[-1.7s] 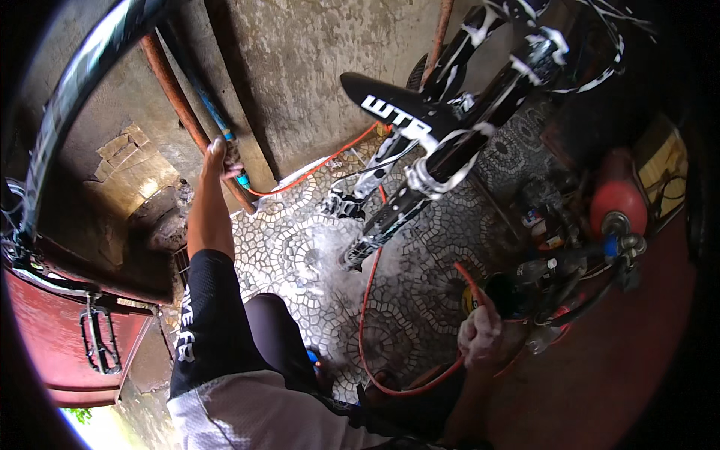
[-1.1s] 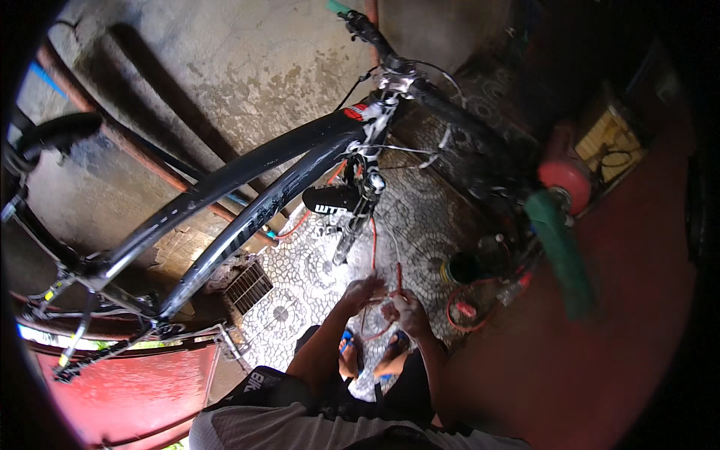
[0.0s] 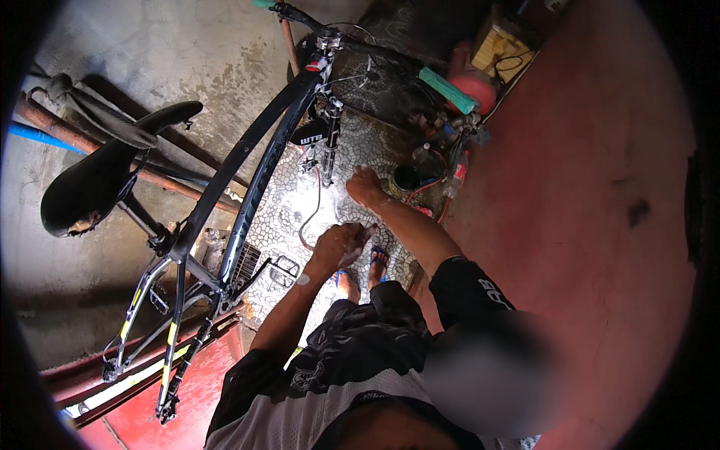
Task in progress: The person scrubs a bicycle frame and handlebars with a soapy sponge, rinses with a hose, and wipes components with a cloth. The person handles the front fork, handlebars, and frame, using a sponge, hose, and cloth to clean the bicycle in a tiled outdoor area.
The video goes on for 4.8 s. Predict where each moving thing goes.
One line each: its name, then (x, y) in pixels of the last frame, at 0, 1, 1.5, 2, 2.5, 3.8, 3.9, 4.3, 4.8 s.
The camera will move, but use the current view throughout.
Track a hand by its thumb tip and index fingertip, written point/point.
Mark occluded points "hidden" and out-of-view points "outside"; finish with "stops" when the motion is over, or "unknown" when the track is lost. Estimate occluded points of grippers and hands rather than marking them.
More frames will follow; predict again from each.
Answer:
orange hose: (313, 216) (355, 201) (358, 177) (341, 177) (343, 201) (351, 182) (352, 179) (344, 177) (353, 204)
left hand: (365, 236)/(356, 238) (387, 193)/(378, 202) (384, 197)/(376, 199) (345, 185)/(339, 195) (382, 211)/(370, 217) (375, 207)/(371, 203) (372, 210)/(371, 204) (313, 154)/(333, 162) (334, 174)/(326, 174)
right hand: (357, 193)/(359, 193) (378, 162)/(381, 168) (355, 191)/(357, 192) (355, 190)/(355, 184) (370, 151)/(358, 166) (375, 165)/(361, 172) (383, 160)/(363, 164) (352, 185)/(341, 181) (363, 213)/(346, 196)

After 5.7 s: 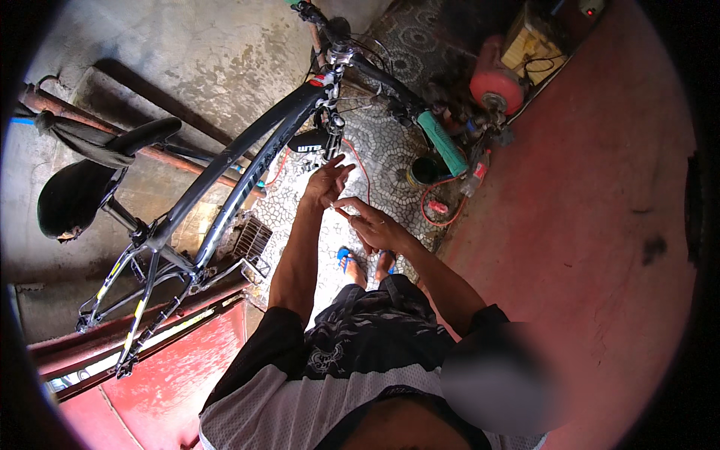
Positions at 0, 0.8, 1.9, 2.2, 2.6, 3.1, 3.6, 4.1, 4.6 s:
black bicycle frame with green grips: (225, 160) (225, 160) (203, 183) (203, 185) (204, 180) (200, 193) (188, 205) (161, 233) (175, 201)
orange hose: (344, 214) (326, 210) (237, 220) (214, 247) (196, 253) (264, 161) (154, 222) (133, 247) (78, 188)
left hand: (338, 164)/(344, 156) (231, 157)/(215, 133) (239, 154)/(227, 144) (236, 150)/(229, 137) (241, 148)/(235, 133) (246, 153)/(235, 137) (226, 179)/(224, 164) (131, 179)/(121, 177) (134, 169)/(137, 182)
right hand: (354, 222)/(338, 204) (325, 199)/(318, 189) (242, 223)/(231, 217) (224, 248)/(213, 244) (201, 250)/(197, 246) (263, 162)/(257, 154) (162, 226)/(150, 213) (138, 246)/(127, 239) (81, 194)/(77, 187)

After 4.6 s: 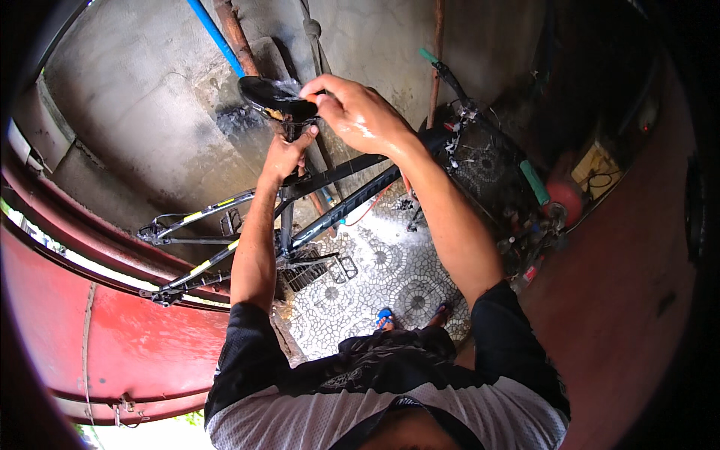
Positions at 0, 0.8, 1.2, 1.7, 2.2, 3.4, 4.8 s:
black bicycle frame with green grips: (332, 177) (321, 175) (306, 180) (328, 160) (360, 149) (395, 157) (384, 149)
orange hose: (314, 99) (324, 148) (304, 152) (312, 178) (444, 231) (459, 224) (444, 237)
left hand: (313, 132)/(304, 144) (323, 116)/(304, 134) (296, 157)/(285, 144) (281, 159)/(288, 159) (326, 179)/(322, 171) (404, 157)/(381, 149) (397, 150)/(375, 146)
right hand: (318, 105)/(307, 99) (328, 150)/(320, 145) (309, 155)/(303, 150) (319, 179)/(315, 173) (440, 171)/(437, 164) (469, 173)/(470, 165) (446, 186)/(447, 185)

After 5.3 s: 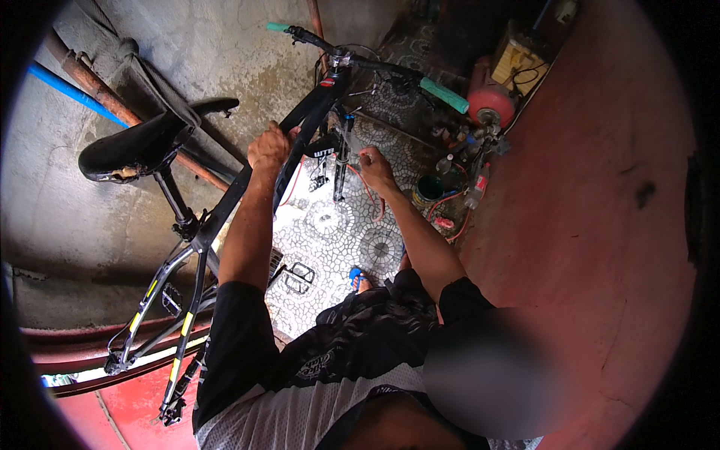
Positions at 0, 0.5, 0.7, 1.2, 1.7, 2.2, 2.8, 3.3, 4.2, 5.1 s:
black bicycle frame with green grips: (281, 137) (281, 139) (280, 133) (281, 112) (304, 108) (280, 141) (272, 163) (272, 166) (259, 172) (269, 152)
orange hose: (381, 211) (382, 225) (382, 219) (432, 158) (461, 140) (445, 120) (419, 142) (403, 127) (317, 140) (372, 122)
left hand: (297, 129)/(270, 131) (298, 130)/(270, 131) (297, 130)/(273, 130) (396, 79)/(381, 52) (445, 73)/(425, 58) (403, 64)/(379, 57) (255, 65)/(232, 76) (232, 80)/(216, 83) (180, 99)/(188, 99) (193, 87)/(199, 90)
right hand: (363, 155)/(363, 151) (365, 180)/(367, 178) (367, 175)/(367, 170) (458, 105)/(452, 98) (477, 91)/(474, 86) (432, 78)/(428, 73) (411, 90)/(410, 86) (375, 71)/(369, 71) (252, 99)/(247, 99) (329, 64)/(326, 66)

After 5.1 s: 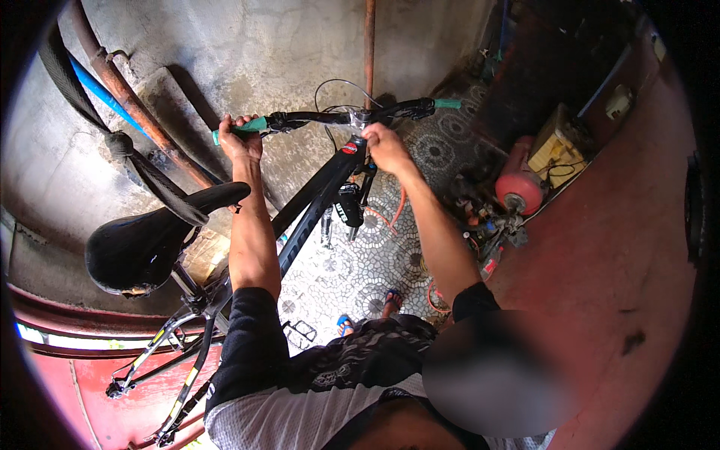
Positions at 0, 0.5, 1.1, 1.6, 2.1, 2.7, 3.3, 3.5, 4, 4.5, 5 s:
black bicycle frame with green grips: (290, 211) (307, 218) (321, 220) (326, 218) (311, 228) (302, 232) (304, 232) (305, 231) (309, 231) (308, 229) (303, 232)
orange hose: (401, 205) (427, 195) (440, 172) (453, 186) (460, 226) (424, 250) (437, 261) (434, 263) (433, 257) (430, 244) (411, 280)
left hand: (227, 116)/(232, 121) (243, 118)/(248, 125) (263, 111)/(268, 121) (279, 102)/(283, 109) (275, 105)/(279, 111) (268, 111)/(273, 118) (273, 105)/(274, 114) (276, 103)/(278, 110) (281, 101)/(284, 111) (277, 101)/(282, 110) (294, 216)/(277, 203)
right hand: (373, 131)/(369, 131) (385, 115)/(383, 116) (412, 103)/(410, 104) (417, 123)/(414, 124) (451, 158)/(449, 159) (430, 196)/(429, 190) (433, 207)/(431, 203) (430, 207)/(424, 204) (441, 197)/(437, 195) (429, 212)/(425, 210) (409, 243)/(407, 241)

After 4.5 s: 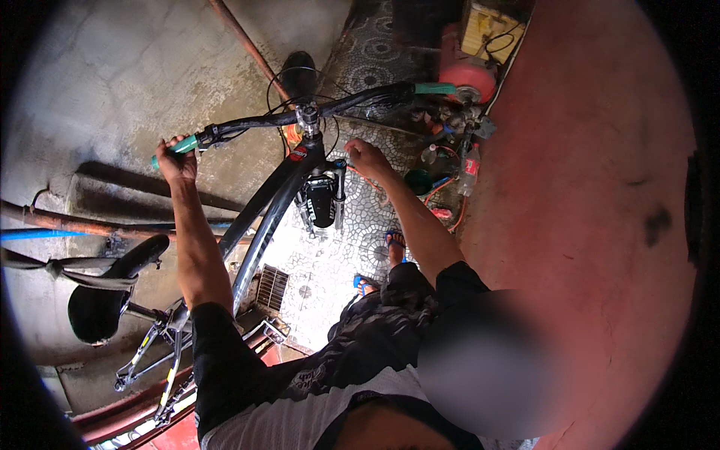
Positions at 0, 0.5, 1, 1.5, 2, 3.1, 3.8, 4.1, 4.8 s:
black bicycle frame with green grips: (238, 225) (228, 232) (215, 232) (210, 227) (207, 225) stops
orange hose: (369, 182) (367, 225) (356, 242) (350, 247) (337, 242) (326, 244) (324, 245) (316, 245) (298, 226)
left hand: (162, 140)/(168, 145) (210, 224)/(201, 219) (223, 236)/(203, 238) (219, 227)/(201, 233) (215, 227)/(199, 235) stops
right hand: (351, 151)/(348, 151) (346, 191)/(346, 189) (347, 195)/(347, 191) (328, 196)/(329, 192) (309, 194)/(311, 191) (305, 194)/(304, 187) (302, 196)/(302, 189) (291, 200)/(289, 194) (286, 211)/(286, 206)

